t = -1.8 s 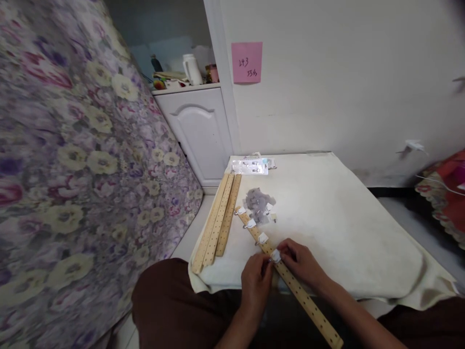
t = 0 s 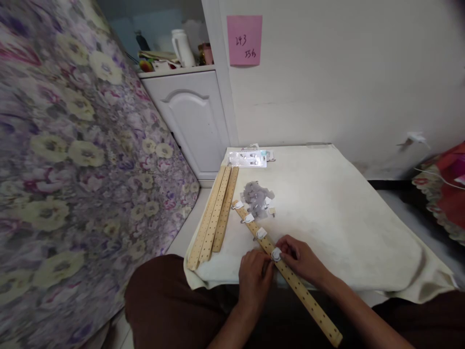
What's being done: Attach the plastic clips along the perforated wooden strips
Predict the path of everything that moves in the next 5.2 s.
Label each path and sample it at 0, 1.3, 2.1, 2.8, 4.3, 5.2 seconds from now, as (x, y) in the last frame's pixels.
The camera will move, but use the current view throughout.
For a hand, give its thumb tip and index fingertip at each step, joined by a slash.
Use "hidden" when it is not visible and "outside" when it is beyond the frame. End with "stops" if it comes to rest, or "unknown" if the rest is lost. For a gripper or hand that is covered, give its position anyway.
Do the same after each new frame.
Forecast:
square plastic hook clip: (271, 212) (271, 212) (271, 212) (270, 211) (297, 280) (296, 280)
left hand: (271, 262)/(273, 264) (271, 262)/(273, 264) (270, 264)/(272, 264) (262, 264)/(270, 263) (288, 277)/(287, 275) (290, 283)/(289, 288)
right hand: (283, 255)/(279, 250) (277, 253)/(277, 250) (283, 248)/(282, 246) (270, 214)/(272, 207) (296, 267)/(295, 276) (296, 275)/(294, 275)

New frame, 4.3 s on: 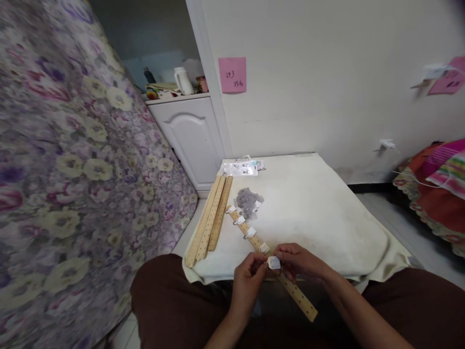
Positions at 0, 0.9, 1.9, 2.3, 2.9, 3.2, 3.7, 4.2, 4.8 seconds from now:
left hand: (269, 263)/(269, 263) (273, 271)/(273, 276) (276, 275)/(276, 282) (277, 276)/(276, 282) (278, 275)/(276, 282) (278, 275)/(276, 282) (281, 275)/(276, 281) (282, 276)/(273, 280) (279, 281)/(270, 282)
right hand: (275, 254)/(276, 264) (278, 264)/(277, 265) (282, 265)/(281, 265) (283, 265)/(281, 265) (284, 265)/(280, 265) (283, 265)/(280, 265) (283, 266)/(281, 266) (283, 264)/(280, 266) (286, 245)/(284, 246)

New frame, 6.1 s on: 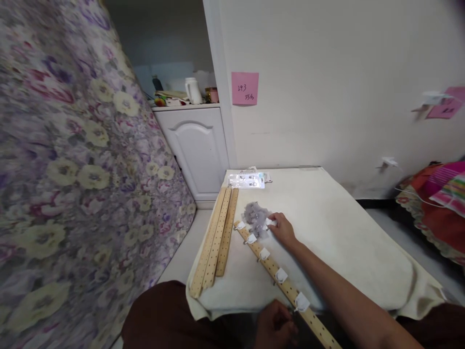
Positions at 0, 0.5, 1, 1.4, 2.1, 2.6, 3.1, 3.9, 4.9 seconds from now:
square plastic hook clip: (270, 223) (283, 229) (335, 300) (349, 336) (346, 337) (345, 338) (344, 340) (345, 342) (345, 337)
left hand: (297, 325)/(289, 323) (302, 334)/(292, 330) (318, 348)/(311, 334) outside/(335, 341) outside/(336, 340) outside/(336, 342) outside/(335, 340) unknown
right hand: (271, 225)/(269, 220) (284, 228)/(281, 224) (331, 292)/(325, 284) (340, 326)/(336, 323) (336, 327)/(334, 323) (335, 328)/(334, 326) (335, 328)/(334, 327) (335, 329)/(335, 328) (345, 319)/(338, 321)

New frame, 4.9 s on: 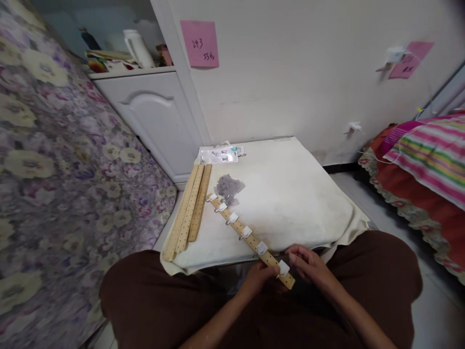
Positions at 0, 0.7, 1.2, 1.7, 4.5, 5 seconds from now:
perforated wooden strip: (248, 238) (247, 238) (246, 238) (248, 232) (307, 160) (308, 163)
square plastic hook clip: (246, 232) (246, 232) (245, 232) (247, 225) (309, 157) (310, 158)
square plastic hook clip: (262, 248) (262, 249) (262, 248) (265, 242) (315, 165) (317, 167)
square plastic hook clip: (283, 268) (282, 269) (283, 270) (287, 264) (323, 177) (325, 177)
left hand: (281, 269)/(284, 269) (277, 272)/(283, 271) (274, 279)/(279, 275) (270, 277)/(271, 273) unknown
right hand: (289, 257)/(287, 259) (285, 279)/(286, 280) (286, 279)/(288, 280) (292, 273)/(292, 274) (322, 184)/(325, 185) (323, 186)/(327, 186)

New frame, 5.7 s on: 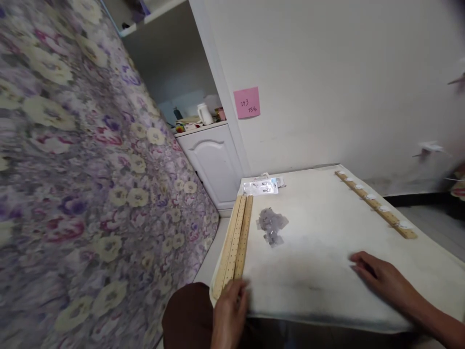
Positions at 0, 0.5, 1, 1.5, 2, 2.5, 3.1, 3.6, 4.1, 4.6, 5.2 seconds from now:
perforated wooden strip: (244, 236) (244, 235) (246, 235) (247, 236) (249, 240) (308, 293) (312, 265) (310, 262) (308, 261) (305, 260) (303, 261)
clear plastic hook clip: hidden hidden hidden hidden hidden hidden hidden hidden (276, 237) (277, 236) (292, 231)
left hand: (248, 293)/(251, 288) (234, 281)/(238, 277) (244, 279)/(244, 272) (248, 279)/(248, 270) (249, 281)/(246, 269) (248, 275)/(245, 263) (255, 260)/(250, 244) (255, 252)/(252, 240) (256, 255)/(253, 242) stops
right hand: (355, 268)/(353, 263) (352, 266)/(352, 263) (352, 264)/(352, 263) (288, 277)/(287, 273) (257, 281)/(255, 272) (371, 331)/(354, 326) (372, 287)/(366, 279) (372, 287)/(366, 278) (348, 261)/(346, 257) (281, 242)/(278, 235) (299, 229)/(297, 228)

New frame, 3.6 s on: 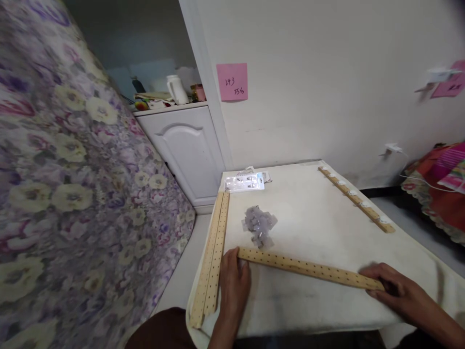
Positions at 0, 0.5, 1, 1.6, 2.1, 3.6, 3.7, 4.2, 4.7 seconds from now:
clear plastic hook clip: hidden (267, 241) (268, 240) (285, 234) (280, 240) (244, 251) stops
left hand: (244, 263)/(240, 248) (245, 265)/(241, 250) (244, 267)/(241, 251) (245, 267)/(242, 251) (244, 268)/(240, 251) (239, 276)/(242, 257) stops
right hand: (367, 289)/(359, 278) (345, 264)/(341, 258) (271, 246)/(268, 237) (292, 230)/(289, 230) (281, 233)/(280, 230) (246, 240)/(241, 241) (246, 241)/(241, 241) (246, 246)/(242, 241) (246, 249)/(243, 241)

